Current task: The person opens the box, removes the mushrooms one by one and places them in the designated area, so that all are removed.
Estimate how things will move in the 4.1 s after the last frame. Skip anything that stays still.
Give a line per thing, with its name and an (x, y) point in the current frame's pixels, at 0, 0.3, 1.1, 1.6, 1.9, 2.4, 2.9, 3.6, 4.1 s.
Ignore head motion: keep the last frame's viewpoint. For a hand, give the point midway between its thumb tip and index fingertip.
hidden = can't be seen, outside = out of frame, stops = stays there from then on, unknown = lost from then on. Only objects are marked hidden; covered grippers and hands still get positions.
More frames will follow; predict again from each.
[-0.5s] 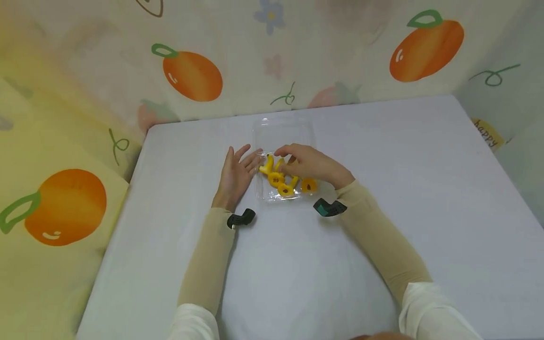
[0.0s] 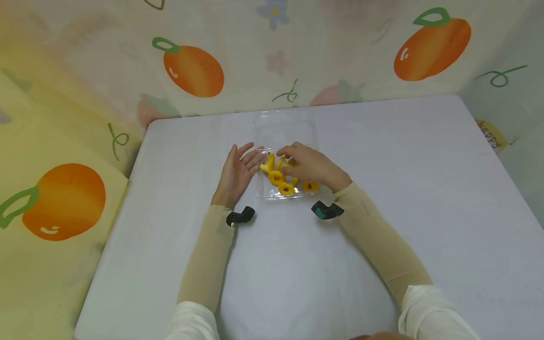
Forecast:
yellow chanterelle mushroom: (281, 162) (282, 165) (281, 168) (279, 162) (278, 159) (282, 156) (287, 154) (293, 147) (301, 143)
right hand: (275, 164) (275, 167) (274, 168) (274, 163) (273, 161) (278, 157) (281, 154) (288, 147) (296, 141)

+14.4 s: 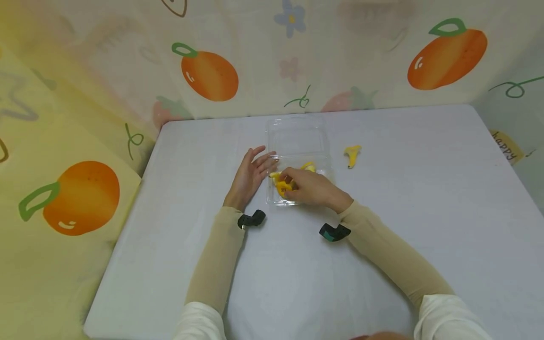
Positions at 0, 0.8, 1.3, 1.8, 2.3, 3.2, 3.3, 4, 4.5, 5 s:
yellow chanterelle mushroom: (285, 188) (287, 190) (285, 188) (288, 184) (287, 179) (287, 175) (287, 175) (287, 176) (287, 175) (291, 167)
right hand: (277, 187) (278, 187) (277, 184) (278, 186) (280, 182) (282, 174) (281, 175) (281, 180) (281, 178) (286, 171)

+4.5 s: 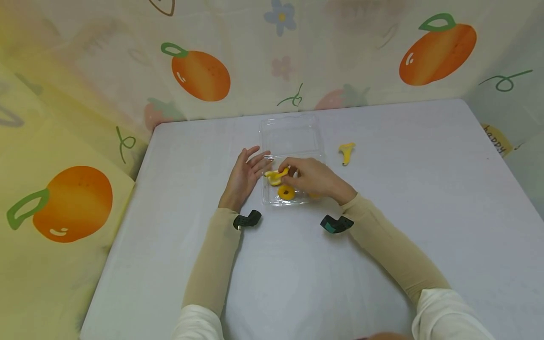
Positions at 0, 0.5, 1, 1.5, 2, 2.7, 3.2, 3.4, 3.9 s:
yellow chanterelle mushroom: (282, 174) (286, 167) (293, 162) (296, 160) (299, 157) (310, 150) (315, 146) (320, 142) (329, 136)
right hand: (276, 178) (280, 170) (286, 166) (289, 163) (293, 161) (302, 153) (307, 149) (312, 145) (320, 139)

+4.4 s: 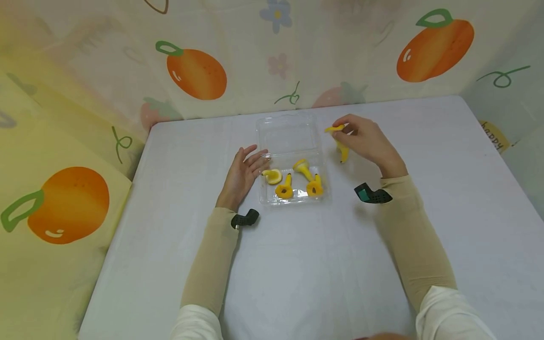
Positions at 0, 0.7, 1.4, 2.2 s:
yellow chanterelle mushroom: (337, 130) (350, 127) (358, 130) (358, 132)
right hand: (327, 132) (341, 127) (348, 129) (348, 132)

